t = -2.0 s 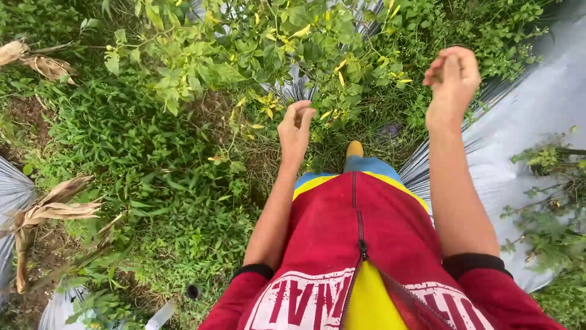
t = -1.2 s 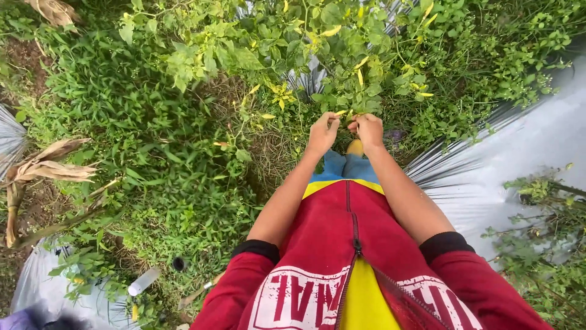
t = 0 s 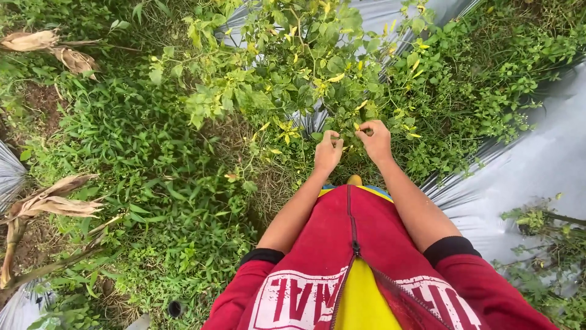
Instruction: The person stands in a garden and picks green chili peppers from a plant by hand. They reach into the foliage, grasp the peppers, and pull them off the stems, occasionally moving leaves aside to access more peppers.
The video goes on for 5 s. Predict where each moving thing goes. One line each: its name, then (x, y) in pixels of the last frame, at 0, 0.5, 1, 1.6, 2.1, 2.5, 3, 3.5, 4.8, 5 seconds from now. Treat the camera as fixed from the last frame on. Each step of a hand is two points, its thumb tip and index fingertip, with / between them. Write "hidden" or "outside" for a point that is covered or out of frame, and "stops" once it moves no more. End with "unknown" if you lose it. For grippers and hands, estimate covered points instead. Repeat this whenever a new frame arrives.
left hand: (340, 140)/(338, 137) (343, 132)/(335, 129) (348, 141)/(344, 143) (350, 155)/(349, 153) (351, 154)/(349, 151) (347, 151)/(348, 153) (346, 152)/(349, 155) (347, 154)/(344, 147) (356, 145)/(358, 140) (357, 143)/(356, 141)
right hand: (359, 131)/(361, 127) (356, 129)/(360, 133) (363, 116)/(379, 107) (354, 121)/(360, 119) (354, 125)/(354, 127) (372, 136)/(367, 136) (392, 130)/(383, 131) (385, 96)/(376, 100) (375, 103)/(366, 110) (394, 88)/(385, 92)

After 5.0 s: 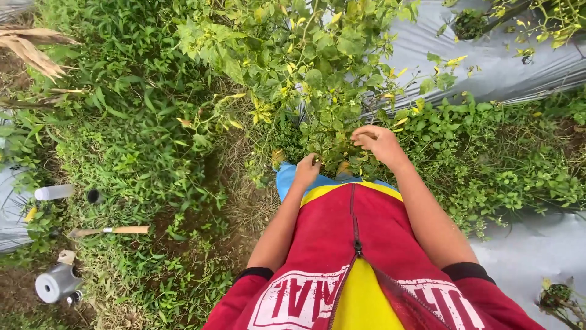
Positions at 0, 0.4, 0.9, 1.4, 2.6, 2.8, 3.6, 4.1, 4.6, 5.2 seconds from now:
right hand: (361, 137)/(353, 134) (373, 102)/(376, 93) (370, 113)/(367, 123) (378, 118)/(369, 125) (398, 113)/(398, 112) (396, 114)/(394, 114) (385, 92)/(387, 78) (381, 95)/(388, 84) (383, 92)/(388, 89) (388, 107)/(381, 106)

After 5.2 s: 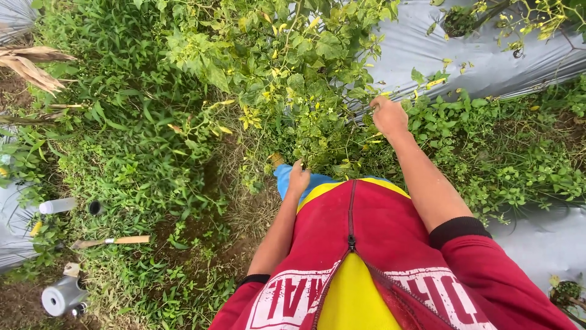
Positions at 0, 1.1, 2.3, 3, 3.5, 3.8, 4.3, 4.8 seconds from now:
small yellow-green chili pepper: hidden hidden hidden (383, 127) (372, 128) (378, 150) (369, 152) (374, 145)
left hand: (308, 168)/(307, 158) (301, 170)/(295, 161) (293, 169)/(285, 154) (375, 114)/(381, 123) (369, 118)/(368, 116) (367, 130)/(373, 135) (369, 136)/(374, 139) (365, 136)/(373, 138)
right hand: (377, 107)/(371, 106) (359, 115)/(357, 118) (407, 88)/(409, 86) (377, 136)/(377, 134) (373, 159)/(371, 156) (386, 146)/(400, 137) (369, 156)/(373, 153) (382, 153)/(374, 158)

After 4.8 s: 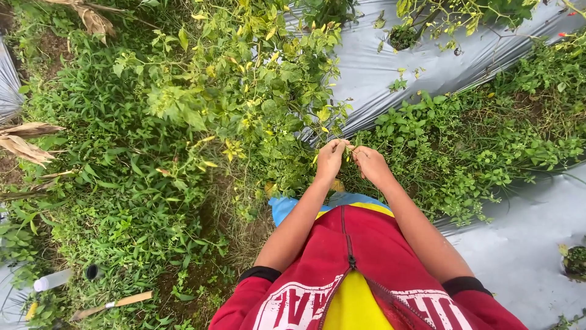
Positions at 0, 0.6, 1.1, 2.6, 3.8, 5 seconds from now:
left hand: (341, 143)/(349, 144) (326, 105)/(334, 107) (316, 105)/(324, 107) (263, 175)/(262, 175) (241, 151)/(250, 148) (255, 163)/(265, 161)
right hand: (360, 155)/(354, 162) (359, 145)/(350, 143) (338, 139)/(340, 132) (349, 142)/(344, 139) (367, 143)/(364, 138) (315, 147)/(319, 156)

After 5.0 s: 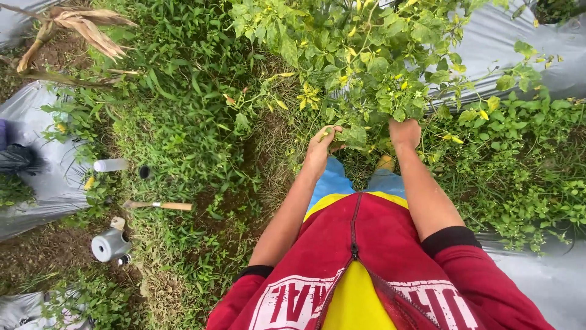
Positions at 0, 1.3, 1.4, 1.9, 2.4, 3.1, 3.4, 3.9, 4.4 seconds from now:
left hand: (331, 127)/(342, 128) (342, 141)/(351, 134) (340, 141)/(347, 135) (339, 146)/(346, 141) (345, 143)/(345, 139) (270, 104)/(275, 99) (289, 91)/(290, 79) (285, 84)/(288, 91) (279, 96)/(283, 93)
right hand: (392, 122)/(393, 133) (383, 131)/(388, 130) (386, 136)/(389, 135) (401, 135)/(393, 135) (381, 122)/(381, 133) (388, 129)/(390, 127) (389, 154)/(386, 153) (366, 177)/(364, 177) (363, 186)/(360, 186)

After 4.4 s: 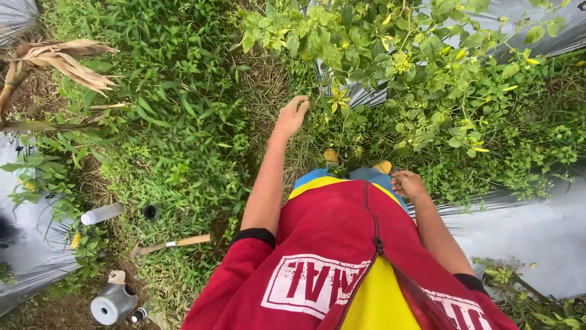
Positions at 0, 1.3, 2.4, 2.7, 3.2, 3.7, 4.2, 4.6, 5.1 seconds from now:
small withered orange-yellow chili pepper: hidden hidden hidden hidden hidden hidden (383, 124) (413, 147) hidden
left hand: (307, 102)/(308, 99) (337, 140)/(341, 134) (346, 126)/(347, 126) (342, 124)/(346, 128) (353, 108)/(359, 110) (370, 104)/(371, 98) (375, 106)/(376, 102) (364, 108)/(376, 111) (371, 129)/(369, 136)
right hand: (397, 174)/(392, 175) (354, 115)/(357, 100) (368, 123)/(360, 116) (377, 121)/(365, 117) (384, 145)/(379, 131) (417, 137)/(416, 128) (389, 139)/(387, 123) (400, 139)/(399, 135) (380, 159)/(377, 154)

